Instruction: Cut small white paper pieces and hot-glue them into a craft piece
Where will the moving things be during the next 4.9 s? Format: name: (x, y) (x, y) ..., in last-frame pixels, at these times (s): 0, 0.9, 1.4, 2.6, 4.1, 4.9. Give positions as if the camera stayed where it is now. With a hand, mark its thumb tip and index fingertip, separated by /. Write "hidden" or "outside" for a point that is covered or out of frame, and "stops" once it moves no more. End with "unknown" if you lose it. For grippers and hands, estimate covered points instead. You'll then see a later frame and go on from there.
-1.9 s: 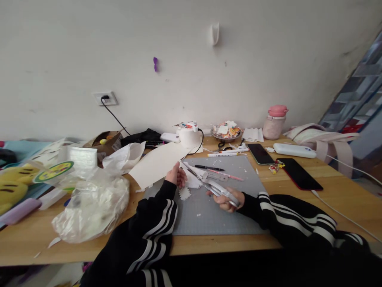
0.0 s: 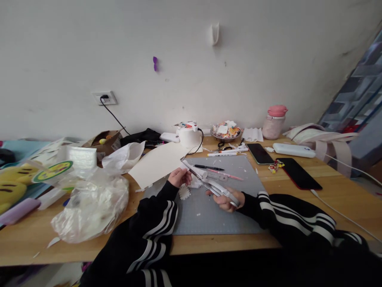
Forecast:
right hand: (217, 204)/(208, 195) (215, 201)/(207, 195) (215, 204)/(208, 195) (217, 206)/(208, 195) (215, 201)/(208, 196) (212, 192)/(207, 195)

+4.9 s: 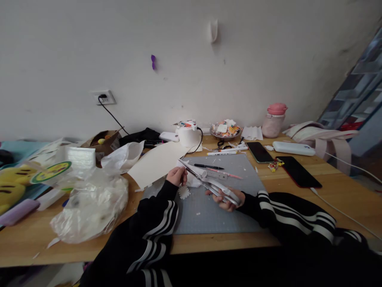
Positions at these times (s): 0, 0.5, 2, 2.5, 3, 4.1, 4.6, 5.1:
right hand: (212, 191)/(207, 194) (213, 201)/(207, 195) (215, 200)/(206, 195) (216, 195)/(207, 196) (214, 203)/(206, 196) (214, 201)/(207, 196) (220, 189)/(207, 195) (213, 198)/(207, 195)

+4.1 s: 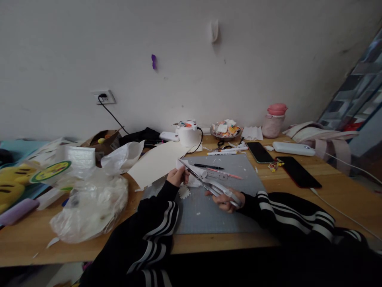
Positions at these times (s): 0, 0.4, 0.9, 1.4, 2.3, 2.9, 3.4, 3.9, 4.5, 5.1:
right hand: (213, 201)/(206, 195) (220, 189)/(207, 195) (213, 198)/(207, 195) unknown

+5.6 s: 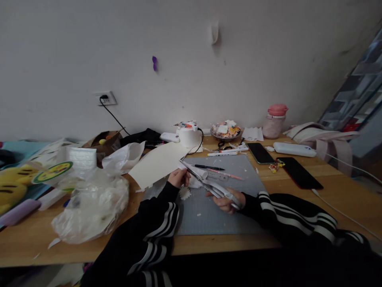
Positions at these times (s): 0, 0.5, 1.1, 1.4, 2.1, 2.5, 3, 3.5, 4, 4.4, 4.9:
right hand: (217, 205)/(206, 197) (218, 192)/(207, 196) (218, 193)/(207, 196) (216, 202)/(207, 196) (216, 205)/(206, 197) (215, 207)/(206, 198) (214, 198)/(206, 197) (219, 192)/(207, 196) (214, 199)/(206, 197) (216, 205)/(207, 197) (216, 195)/(207, 196)

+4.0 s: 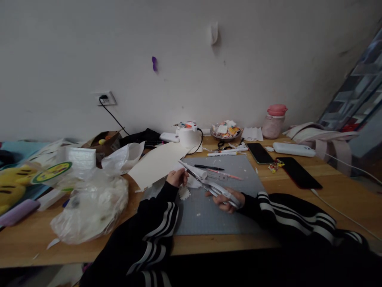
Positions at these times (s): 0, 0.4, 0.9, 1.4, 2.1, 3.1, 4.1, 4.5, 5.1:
right hand: (214, 199)/(206, 198) (216, 205)/(207, 197) (216, 195)/(207, 196) (215, 205)/(206, 197) (214, 194)/(206, 196) (216, 198)/(207, 197) (215, 202)/(207, 197) (217, 207)/(207, 197) (216, 206)/(207, 197)

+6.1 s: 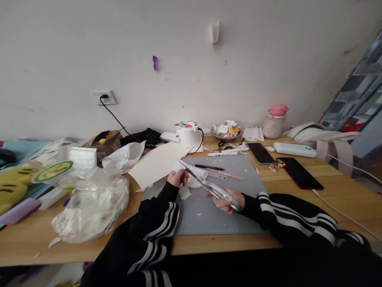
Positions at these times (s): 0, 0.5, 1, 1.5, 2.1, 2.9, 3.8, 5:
right hand: (215, 198)/(206, 197) (212, 194)/(207, 196) (214, 203)/(208, 196) (214, 207)/(207, 196) (214, 195)/(207, 196) (214, 205)/(208, 197) (212, 196)/(208, 197) (214, 195)/(208, 197)

